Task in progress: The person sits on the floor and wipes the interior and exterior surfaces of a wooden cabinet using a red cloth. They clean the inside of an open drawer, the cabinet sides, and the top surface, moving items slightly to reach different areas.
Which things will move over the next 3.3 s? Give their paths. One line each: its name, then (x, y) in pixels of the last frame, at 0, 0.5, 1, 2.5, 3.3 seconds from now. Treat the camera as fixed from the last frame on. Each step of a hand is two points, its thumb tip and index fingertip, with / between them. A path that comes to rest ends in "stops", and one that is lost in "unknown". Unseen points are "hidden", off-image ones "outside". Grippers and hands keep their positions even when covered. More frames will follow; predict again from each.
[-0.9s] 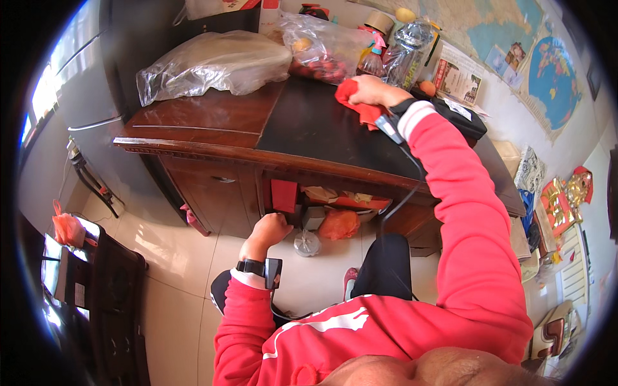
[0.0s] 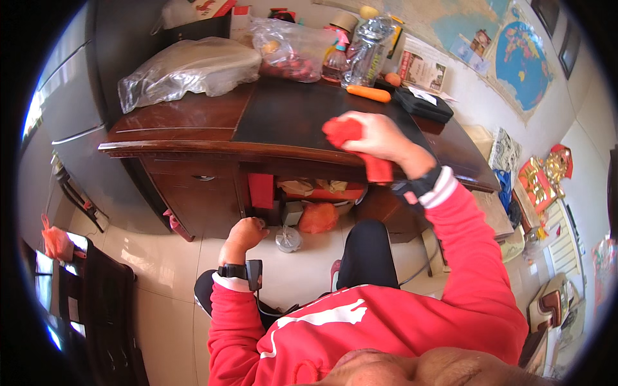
red cloth: (353, 141) (234, 139) (455, 152) (444, 168) (370, 144)
left hand: (268, 232)/(259, 231) (273, 230)/(267, 233) (262, 246)/(251, 244) (279, 242)/(271, 244) (289, 237)/(279, 231)
right hand: (346, 146)/(340, 125) (242, 149)/(238, 128) (451, 148)/(453, 138) (442, 168)/(453, 152) (366, 149)/(362, 127)

